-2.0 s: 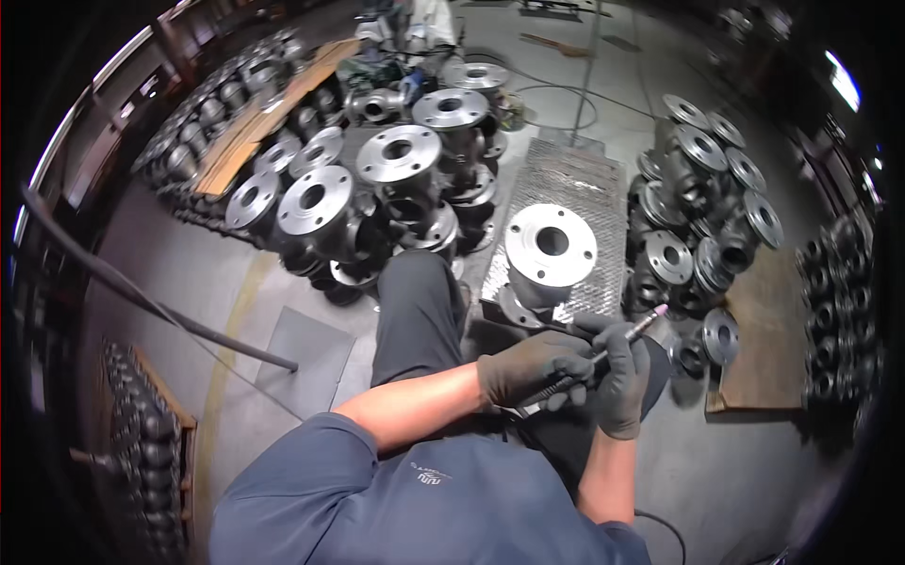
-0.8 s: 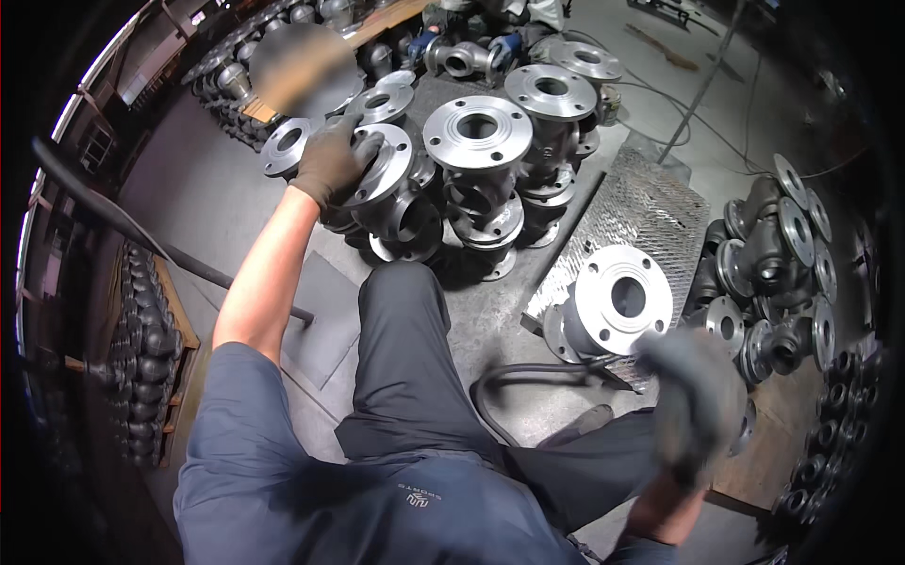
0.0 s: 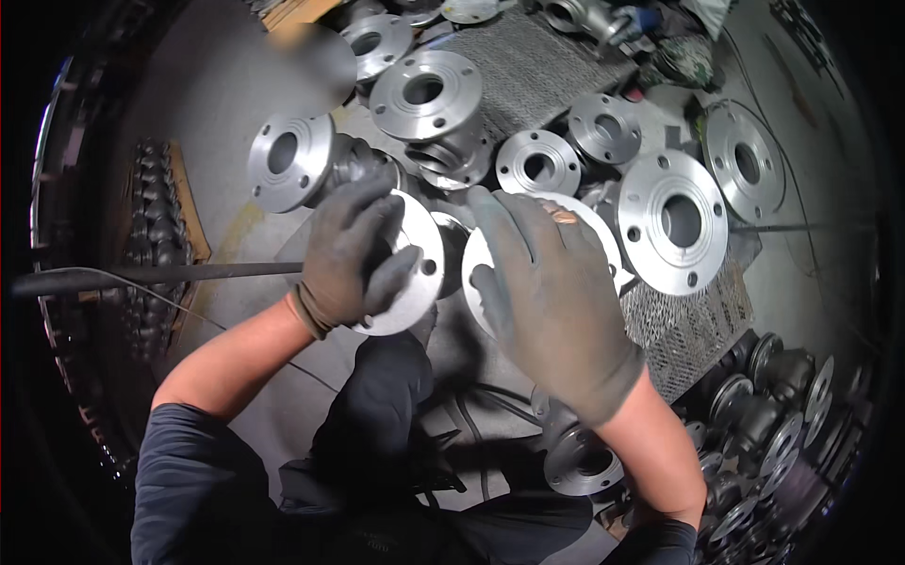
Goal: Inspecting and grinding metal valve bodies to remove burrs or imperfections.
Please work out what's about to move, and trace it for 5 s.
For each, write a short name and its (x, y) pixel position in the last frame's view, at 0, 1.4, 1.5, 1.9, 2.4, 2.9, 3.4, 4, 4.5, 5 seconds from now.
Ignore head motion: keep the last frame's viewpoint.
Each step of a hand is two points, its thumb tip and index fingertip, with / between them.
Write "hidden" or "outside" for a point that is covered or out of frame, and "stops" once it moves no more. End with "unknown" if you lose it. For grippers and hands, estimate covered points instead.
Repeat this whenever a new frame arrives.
flanged steel valve body: (431, 110) (459, 86) (478, 71) (542, 41) (521, 16) stops
flanged steel valve body: (376, 49) (376, 49) (376, 49) (376, 49) (382, 56) (441, 34) (440, 14) (453, 7) stops
flanged steel valve body: (540, 271) (540, 271) (540, 271) (540, 271) (540, 271) (540, 271) (540, 271) (548, 289) (542, 232) (408, 92)
left hand: (408, 254)/(395, 202) (370, 162)/(354, 121) (371, 161)/(355, 118) (375, 157)/(358, 117) (377, 168)/(370, 128) (374, 154)/(363, 125) (370, 162)/(359, 124) (357, 152)/(347, 117) (377, 156)/(363, 120) (360, 147)/(358, 130)
right hand: (489, 274)/(482, 195) (474, 129)/(450, 87) (488, 109)/(469, 69) (550, 55)/(544, 18) (365, 102)/(358, 55) (430, 52)/(418, 25) (447, 27)/outside (568, 302)/(575, 210) (546, 214)/(522, 190) (422, 69)/(414, 53)

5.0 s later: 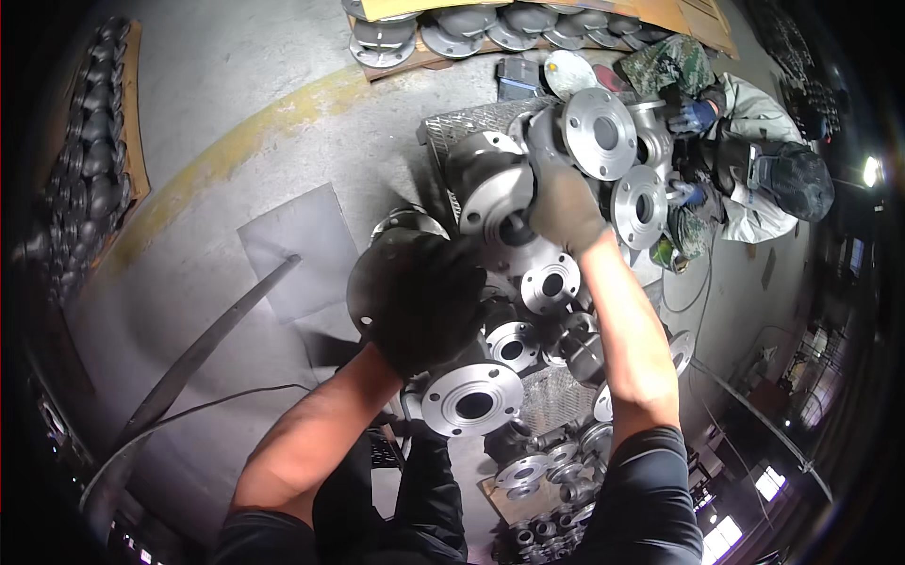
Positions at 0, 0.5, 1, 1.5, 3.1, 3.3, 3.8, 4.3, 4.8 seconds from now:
flanged steel valve body: (502, 205) (485, 146) (491, 145) (491, 145) (491, 145) (503, 144) (492, 129) (485, 130) (483, 127)
flanged steel valve body: (600, 381) (608, 382) (615, 382) (608, 370) (569, 240) (576, 243) stops
left hand: (482, 311)/(478, 283) (482, 317)/(482, 286) (463, 291)/(473, 257) (462, 291)/(473, 259) (469, 304)/(466, 269) (486, 306)/(482, 275) (485, 310)/(482, 277) (480, 308)/(476, 274) (478, 307)/(475, 275)
right hand: (531, 198)/(531, 171) (501, 118)/(513, 78) (619, 401)/(659, 382) (586, 368)/(639, 356) (521, 230)/(540, 185) (483, 187)/(503, 139) (451, 150)/(488, 104) (475, 146)/(469, 113) (464, 144)/(467, 108)

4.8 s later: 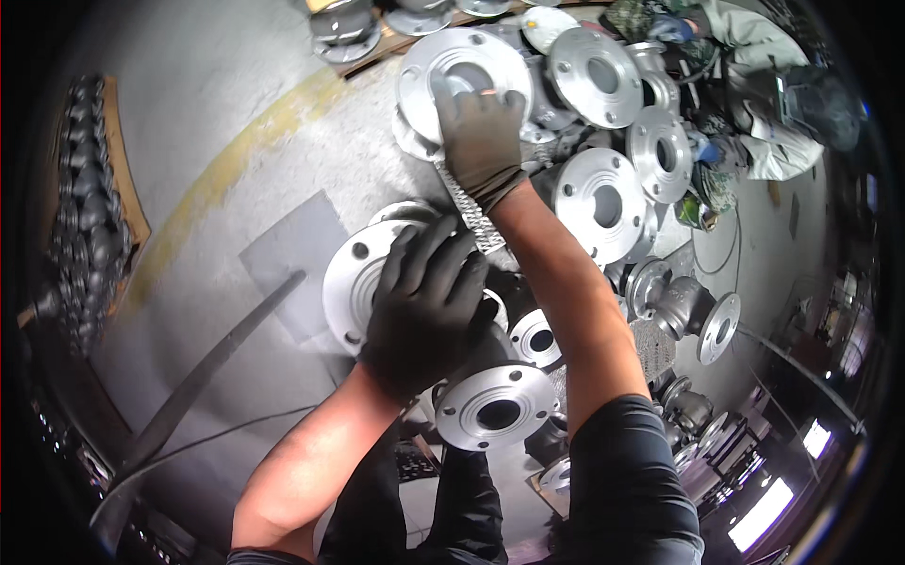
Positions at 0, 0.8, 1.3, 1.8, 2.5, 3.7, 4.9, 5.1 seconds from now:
flanged steel valve body: (460, 92) (470, 99) (492, 84) (487, 79) (485, 91) stops
flanged steel valve body: (385, 282) (385, 282) (385, 282) (385, 282) (385, 282) (391, 276) (446, 228) (455, 234)
flanged steel valve body: (493, 398) (493, 398) (493, 398) (493, 398) (485, 391) (497, 394) (470, 393) (474, 396)
left hand: (482, 299)/(473, 261) (480, 302)/(474, 258) (491, 292)/(477, 261) (478, 301)/(475, 254) (468, 291)/(468, 251) (375, 280)/(357, 177) (435, 217)/(432, 161) (441, 213)/(446, 156)
right hand: (440, 114)/(433, 73) (454, 123)/(453, 82) (482, 113)/(490, 54) (429, 102)/(472, 52) (480, 396)/(550, 344) (495, 395)/(531, 375) (477, 399)/(515, 362) (481, 403)/(516, 365)

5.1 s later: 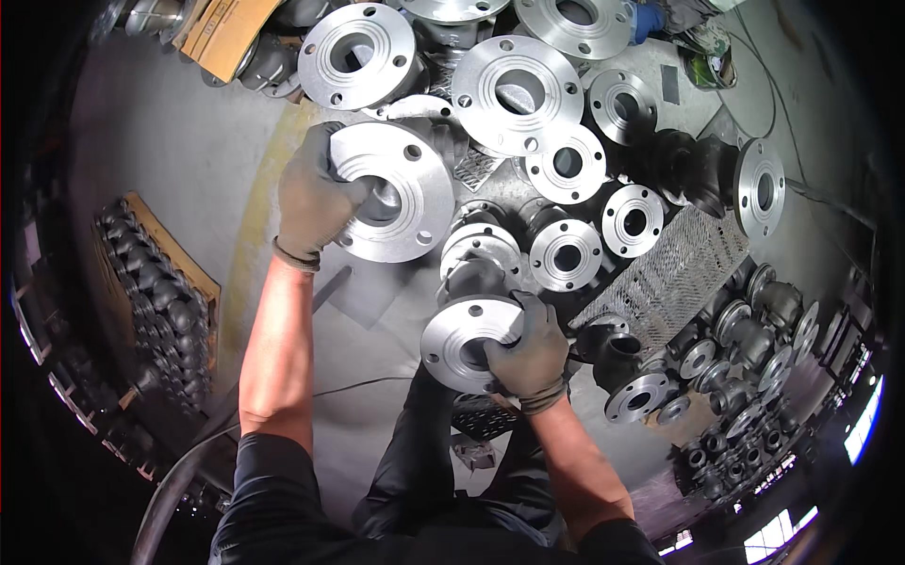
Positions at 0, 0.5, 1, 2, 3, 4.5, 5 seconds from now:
flanged steel valve body: (389, 186) (372, 197) (376, 207) (391, 188) (407, 152) (416, 150) (416, 150)
flanged steel valve body: (474, 332) (473, 331) (473, 332) (473, 332) (477, 331) (360, 286) (353, 237)
left hand: (363, 176)/(347, 130) (340, 210)/(320, 167) (342, 260)/(312, 236) (384, 177)/(373, 137) (375, 144)/(358, 150) (315, 263)/(322, 255) (287, 237)/(299, 221)
right hand: (491, 338)/(517, 291) (494, 333)/(520, 290) (493, 334)/(517, 289) (492, 332)/(518, 288) (489, 338)/(515, 287) (374, 284)/(398, 234) (435, 376)/(453, 342)

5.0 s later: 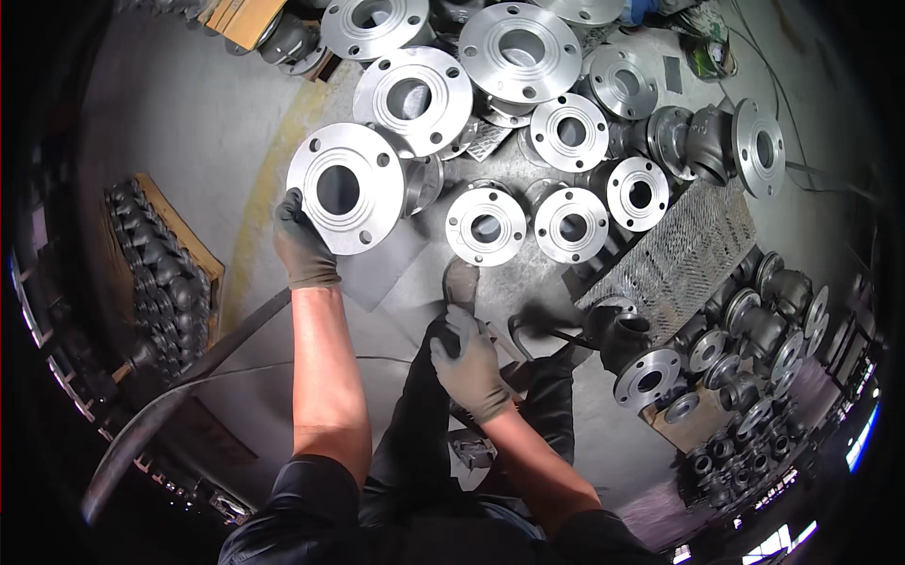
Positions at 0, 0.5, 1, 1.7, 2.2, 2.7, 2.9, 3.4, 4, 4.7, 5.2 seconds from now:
pencil die grinder with hose: hidden hidden hidden (631, 348) (640, 357) (648, 365) (664, 423) (677, 426) (677, 409) (676, 404) (681, 419)
left hand: (291, 193)/(304, 180) (389, 286)/(397, 283) (575, 286)/(565, 256) (607, 359)/(618, 337) (649, 362)/(658, 340) (653, 362)/(663, 344) (637, 385)/(649, 375) (650, 421)/(643, 419) (653, 402)/(674, 388) (626, 371)/(659, 364) (614, 369)/(652, 380)
right hand: (432, 343)/(452, 307) (541, 397)/(543, 389) (527, 387)/(530, 380) (603, 364)/(602, 361) (624, 321)/(630, 327) (637, 358)/(639, 355) (652, 410)/(649, 402) (666, 420)/(659, 403) (674, 397)/(661, 385) (693, 395)/(693, 378) (683, 409)/(689, 393)

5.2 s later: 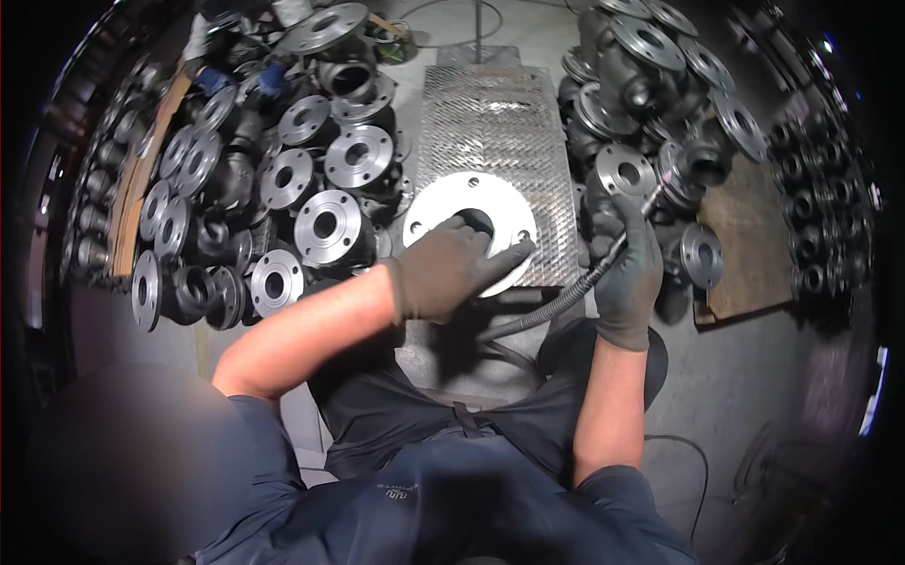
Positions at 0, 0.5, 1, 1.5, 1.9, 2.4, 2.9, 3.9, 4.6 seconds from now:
pencil die grinder with hose: (636, 223) (658, 225) (662, 222) (647, 210) (584, 218) (523, 240) (512, 249) (496, 285) (499, 276)
flanged steel valve body: (470, 243) (471, 235) (475, 222) (475, 202) (461, 227) (415, 259) (417, 255) (421, 240) (418, 240)
left hand: (474, 285)/(532, 241) (458, 289)/(527, 225) (440, 261)/(512, 253) (494, 240)/(513, 155) (441, 255)/(425, 161) (374, 285)/(344, 210) (409, 292)/(362, 210) (418, 273)/(353, 203) (425, 269)/(350, 196)
right hand: (631, 218)/(612, 197) (658, 216)/(635, 197) (657, 219)/(632, 201) (634, 220)/(620, 198) (569, 234)/(576, 201) (531, 270)/(530, 227) (522, 279)/(516, 235) (495, 303)/(496, 265) (505, 288)/(499, 256)

